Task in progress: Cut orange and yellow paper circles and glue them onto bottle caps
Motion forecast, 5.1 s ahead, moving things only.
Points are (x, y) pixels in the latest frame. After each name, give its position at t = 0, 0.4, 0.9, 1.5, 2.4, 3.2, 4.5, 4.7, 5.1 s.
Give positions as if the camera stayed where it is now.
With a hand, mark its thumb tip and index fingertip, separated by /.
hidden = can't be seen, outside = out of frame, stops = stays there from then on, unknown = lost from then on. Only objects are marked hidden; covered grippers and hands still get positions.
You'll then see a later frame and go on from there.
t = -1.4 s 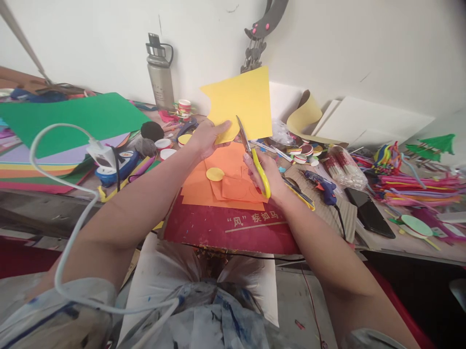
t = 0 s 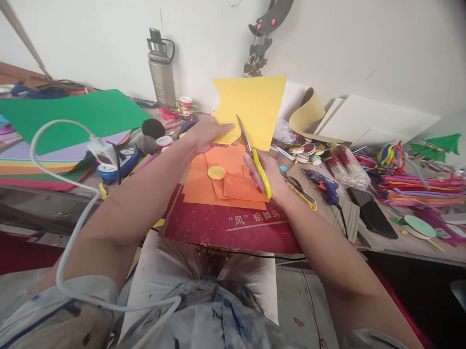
yellow paper sheet: (250, 110) (250, 110) (259, 108) (260, 109) (259, 113) (258, 117) (255, 127) (252, 129) (249, 128)
left hand: (241, 127)/(238, 127) (236, 123)/(234, 126) (246, 120)/(238, 122) (243, 125)/(236, 126) (239, 125)/(233, 123) (242, 129)/(236, 126) (240, 127)/(234, 126) (237, 130)/(233, 126) (234, 128)/(231, 120)
right hand: (239, 153)/(248, 164) (238, 154)/(249, 167) (242, 147)/(247, 162) (243, 149)/(247, 163) (241, 150)/(246, 166) (240, 151)/(246, 165) (238, 143)/(242, 162) (244, 138)/(241, 160) (246, 136)/(241, 159)

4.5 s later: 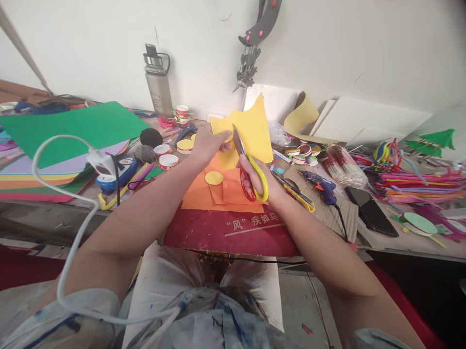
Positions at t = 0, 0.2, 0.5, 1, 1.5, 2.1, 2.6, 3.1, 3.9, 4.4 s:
right hand: (232, 149)/(239, 167) (238, 144)/(238, 165) (241, 142)/(237, 165) (239, 148)/(239, 164) (239, 149)/(241, 164) stops

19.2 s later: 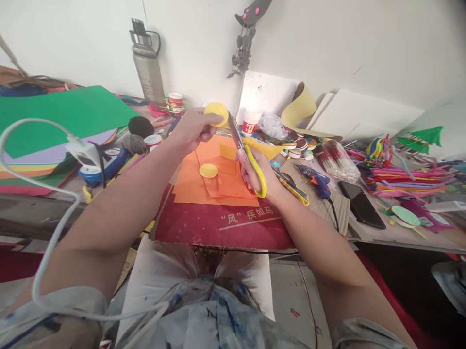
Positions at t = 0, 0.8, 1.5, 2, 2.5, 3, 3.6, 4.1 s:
yellow and red scissors: (247, 157) (240, 167) stops
yellow paper circle: (208, 171) (208, 171) (208, 171) (208, 171) (213, 158) (226, 128) (235, 124) (234, 127)
yellow paper circle: (216, 114) (217, 123) (220, 167) (211, 173) (215, 161) (227, 133) (225, 140) (225, 140)
left hand: (228, 120)/(219, 121) (226, 123)/(219, 125) (219, 167)/(217, 166) (208, 155)/(201, 159) (220, 138)/(213, 154) (225, 133)/(224, 135) (230, 135)/(228, 135) (233, 128)/(230, 136)
right hand: (231, 146)/(236, 165) (234, 170)/(240, 164) (224, 160)/(224, 160) (213, 175)/(211, 168) (210, 163)/(220, 162) (225, 131)/(233, 144) (238, 120)/(242, 136) (233, 123)/(239, 139)

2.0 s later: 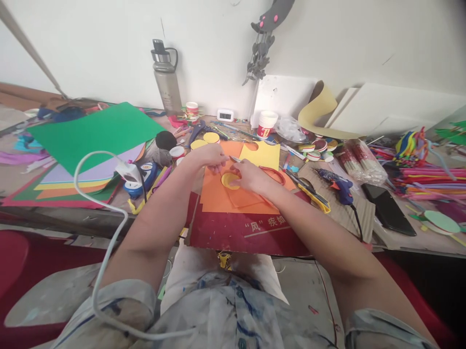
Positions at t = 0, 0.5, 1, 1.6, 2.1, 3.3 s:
yellow paper circle: (231, 182) (236, 169) (248, 142) (257, 138) (256, 140) (245, 153)
yellow paper circle: (231, 179) (236, 169) (246, 143) (244, 149) (245, 150) (240, 158)
blue hot glue gun: (338, 184) (338, 184) (338, 184) (338, 184) (338, 184) (356, 171)
left hand: (228, 163)/(222, 168) (240, 147)/(233, 163) (244, 142)/(243, 145) (249, 144)/(247, 143) (253, 138)/(250, 145) (248, 155)/(243, 156)
right hand: (233, 182)/(230, 175) (231, 171)/(240, 170) (246, 142)/(252, 152) (258, 131)/(261, 144) (252, 133)/(258, 147) (339, 180)/(348, 178)

